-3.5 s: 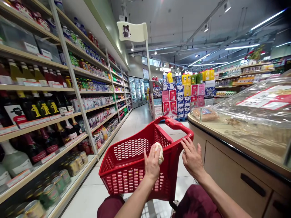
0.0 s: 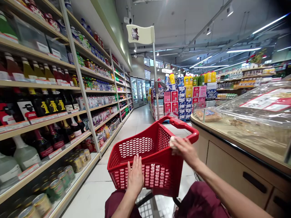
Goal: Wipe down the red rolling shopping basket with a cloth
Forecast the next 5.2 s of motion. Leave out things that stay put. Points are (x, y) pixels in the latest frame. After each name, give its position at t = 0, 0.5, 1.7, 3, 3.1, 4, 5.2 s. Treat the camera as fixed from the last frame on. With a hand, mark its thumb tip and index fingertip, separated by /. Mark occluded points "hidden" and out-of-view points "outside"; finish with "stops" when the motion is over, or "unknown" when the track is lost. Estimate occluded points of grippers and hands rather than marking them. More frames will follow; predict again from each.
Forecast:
small white cloth: (174, 144) (179, 142) (181, 165) (150, 171) (142, 159) (139, 167) (178, 166)
left hand: (140, 172)/(141, 157) (140, 171)/(140, 157) (141, 172)/(141, 157) (127, 175)/(128, 160) (123, 177)/(124, 161) (122, 177)/(123, 161) (144, 167)/(145, 152)
right hand: (177, 148)/(172, 144) (178, 146)/(174, 140) (189, 166)/(180, 160) (155, 175)/(148, 169) (149, 172)/(142, 166) (144, 172)/(137, 169) (190, 160)/(179, 155)

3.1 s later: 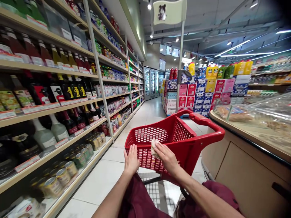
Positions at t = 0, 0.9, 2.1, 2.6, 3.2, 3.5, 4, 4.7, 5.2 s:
small white cloth: (155, 148) (151, 155) (194, 160) (201, 132) (196, 134) (210, 129) (187, 137) (192, 135) (184, 137)
left hand: (136, 160)/(137, 146) (135, 160)/(136, 147) (156, 155)/(157, 142) (155, 157)/(157, 143) (157, 161)/(158, 145) stops
right hand: (161, 160)/(155, 154) (155, 160)/(150, 155) (208, 157)/(196, 150) (207, 136)/(200, 131) (199, 139)/(193, 134) (206, 135)/(200, 131) (192, 140)/(186, 136) (191, 140)/(184, 135) (186, 142)/(180, 137)

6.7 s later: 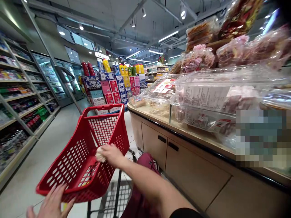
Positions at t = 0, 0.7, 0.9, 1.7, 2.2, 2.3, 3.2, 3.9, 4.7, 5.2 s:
red rolling shopping basket: (90, 154) (103, 144) (99, 149) (90, 154) (89, 156) (88, 155) (92, 153) (92, 153) (95, 149) (97, 149)
small white cloth: (100, 154) (102, 167) (120, 157) (95, 174) (114, 161) (102, 169) (81, 192) (70, 182) (101, 171) (114, 181)
left hand: (75, 193)/(78, 183) (92, 188)/(95, 171) (88, 194)/(91, 174) (74, 211)/(74, 184) (71, 216)/(75, 187) (75, 212)/(77, 185) (81, 206)/(80, 204) outside/(66, 213) (87, 206)/(92, 197) (99, 200)/(107, 183)
right hand: (99, 160)/(97, 157) (110, 170)/(102, 166) (121, 160)/(114, 156) (100, 175)/(93, 172) (113, 167)/(107, 163) (108, 172)/(102, 167) (86, 196)/(82, 185) (77, 188)/(66, 185) (105, 184)/(99, 182) (114, 180)/(112, 184)

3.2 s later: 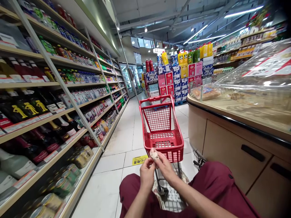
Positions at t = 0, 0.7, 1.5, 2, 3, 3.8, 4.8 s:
small white cloth: (154, 154) (147, 144) (165, 146) (176, 160) (148, 152) (169, 143) (178, 144)
left hand: (156, 164)/(154, 161) (144, 167)/(144, 162) (156, 166)/(159, 162) (165, 167)/(171, 158) (144, 164)/(145, 154) (150, 157)/(149, 145) (153, 159)/(151, 146)
right hand: (157, 159)/(154, 150) (151, 150)/(146, 144) (169, 158)/(164, 154) (177, 160)/(174, 161) (151, 159)/(147, 156) (173, 147)/(168, 140) (178, 148)/(174, 140)

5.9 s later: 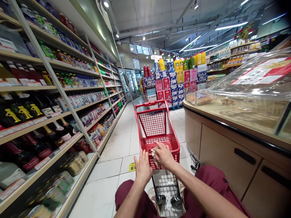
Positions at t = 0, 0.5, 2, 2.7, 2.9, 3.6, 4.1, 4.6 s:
small white cloth: (155, 156) (162, 153) (150, 157) (154, 155) (161, 155) (162, 151) (152, 155) (155, 154)
left hand: (149, 167)/(148, 153) (149, 167)/(147, 152) (147, 168)/(148, 153) (159, 164)/(161, 156) (154, 161)/(156, 154) (145, 162)/(148, 151) (146, 166)/(148, 153) (146, 168)/(147, 153)
right hand: (155, 154)/(151, 152) (167, 159)/(161, 153) (156, 160)/(149, 154) (159, 162)/(154, 151) (170, 159)/(164, 149) (166, 154)/(160, 146) (162, 158)/(155, 150) (167, 159)/(157, 152)

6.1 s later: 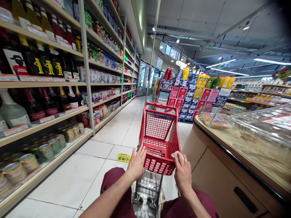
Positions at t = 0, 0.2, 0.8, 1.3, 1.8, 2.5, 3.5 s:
red rolling shopping basket: (159, 139) (160, 138) (161, 138) (161, 137) (161, 137) (163, 138) (146, 138)
small white cloth: (175, 156) (157, 154) (167, 154) (171, 155) (162, 151) (171, 154) (166, 155)
left hand: (142, 166)/(146, 150) (142, 166)/(146, 150) (144, 166)/(148, 150) (147, 168)/(150, 151) (145, 161)/(148, 149) (148, 160)/(152, 152) (151, 163)/(156, 149)
right hand: (175, 165)/(169, 154) (162, 164)/(156, 153) (169, 163)/(164, 152) (172, 162)/(168, 152) (165, 161)/(161, 151) (176, 164)/(171, 153) (170, 162)/(166, 151)

